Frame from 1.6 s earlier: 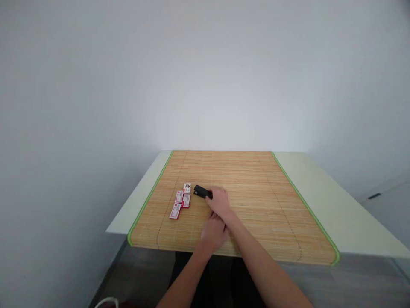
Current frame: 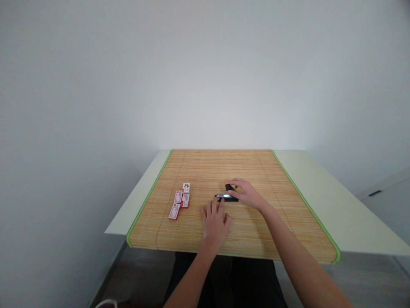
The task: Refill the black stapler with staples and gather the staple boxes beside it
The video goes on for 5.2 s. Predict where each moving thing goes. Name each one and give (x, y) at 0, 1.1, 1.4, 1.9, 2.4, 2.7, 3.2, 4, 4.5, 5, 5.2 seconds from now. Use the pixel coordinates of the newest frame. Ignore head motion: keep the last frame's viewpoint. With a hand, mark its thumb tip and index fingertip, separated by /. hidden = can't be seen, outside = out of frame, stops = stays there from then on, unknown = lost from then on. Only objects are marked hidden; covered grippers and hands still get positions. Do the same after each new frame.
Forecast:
black stapler: (227, 195) (238, 196) stops
red and white staple box: (185, 200) (185, 200) (185, 200) (197, 205) (227, 219) (229, 219) (229, 219) (234, 219) (233, 220) (224, 219) (223, 219)
left hand: (226, 215)/(225, 199) (224, 215)/(226, 201) (210, 212)/(213, 204) (196, 212)/(197, 202) (223, 226)/(222, 209) (224, 225)/(224, 214) (225, 226)/(224, 215) (218, 225)/(218, 215) stops
right hand: (229, 192)/(226, 186) (262, 203)/(265, 191) (260, 212)/(265, 198) (261, 212)/(264, 199) (258, 217)/(255, 213) (242, 226)/(240, 221) (238, 225)/(236, 215) (248, 225)/(245, 216) (247, 225)/(243, 215) (227, 222)/(226, 221) (225, 222)/(226, 221)

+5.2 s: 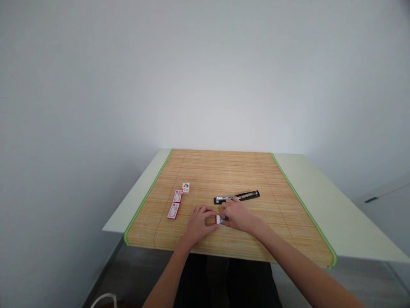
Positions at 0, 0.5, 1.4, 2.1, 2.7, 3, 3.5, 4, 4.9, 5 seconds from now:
black stapler: (237, 198) (237, 198) (237, 198) (237, 198) (237, 198) (237, 198) (237, 198) (240, 204) (241, 207) (241, 207)
red and white staple box: (222, 220) (227, 220) (230, 221) (232, 222) (229, 221) stops
strip of metal staples: hidden (230, 218) (237, 220) hidden hidden hidden (230, 218) (229, 216) (224, 207) (225, 207)
left hand: (219, 227)/(219, 216) (219, 226)/(219, 216) (219, 226)/(219, 216) (219, 227)/(219, 217) (224, 227)/(223, 217) (223, 226)/(223, 215) (216, 209)/(214, 201) (222, 209)/(221, 202) (223, 213)/(222, 205) (223, 213)/(222, 205)
right hand: (224, 223)/(225, 222) (229, 221)/(227, 218) (241, 222)/(238, 219) (248, 227)/(243, 219) (239, 226)/(236, 216) (238, 225)/(235, 214) (230, 222)/(227, 218) (229, 218)/(227, 215) (227, 208)/(225, 204) (230, 209)/(228, 205)

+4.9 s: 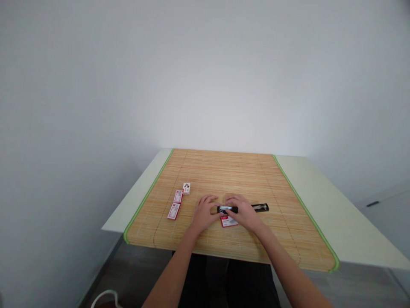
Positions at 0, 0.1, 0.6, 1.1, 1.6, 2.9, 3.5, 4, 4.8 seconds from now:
black stapler: (242, 209) (243, 209) (243, 210) (242, 208) (227, 208) (237, 205) (238, 211) (235, 213) (235, 214)
red and white staple box: (229, 222) (229, 222) (229, 222) (229, 222) (229, 222) (217, 219) (218, 216) (227, 218) (227, 219)
left hand: (224, 214)/(223, 207) (224, 214)/(223, 207) (224, 215)/(223, 207) (224, 215)/(223, 206) (225, 214)/(224, 205) (222, 231)/(219, 211) (221, 225)/(219, 210) (230, 230)/(226, 212) (230, 229)/(226, 211)
right hand: (229, 210)/(226, 205) (232, 210)/(230, 206) (242, 211)/(236, 202) (261, 207)/(260, 195) (225, 212)/(220, 198) (245, 213)/(243, 206) (241, 227)/(240, 212) (237, 231)/(237, 218) (236, 231)/(238, 214)

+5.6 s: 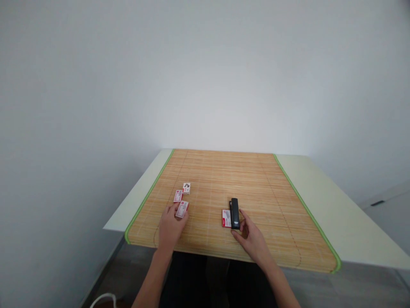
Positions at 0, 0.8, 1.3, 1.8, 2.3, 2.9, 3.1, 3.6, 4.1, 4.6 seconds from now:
red and white staple box: (182, 209) (226, 217) (227, 217) (227, 218) (227, 218) hidden hidden hidden hidden hidden
red and white staple box: (177, 196) (177, 196) (177, 196) (179, 194) (184, 205) (227, 217) stops
small white printed staple box: (186, 187) (186, 187) (186, 187) (186, 187) (186, 187) (186, 187) (186, 187) (186, 187) (200, 191) (226, 203)
left hand: (186, 212)/(183, 203) (225, 215)/(225, 209) (227, 218)/(227, 212) (192, 205)/(187, 196) (186, 210)/(184, 199) (228, 227)/(229, 208) (229, 227)/(230, 208) (202, 200)/(197, 188) (202, 190)/(200, 183) (221, 197)/(225, 193)

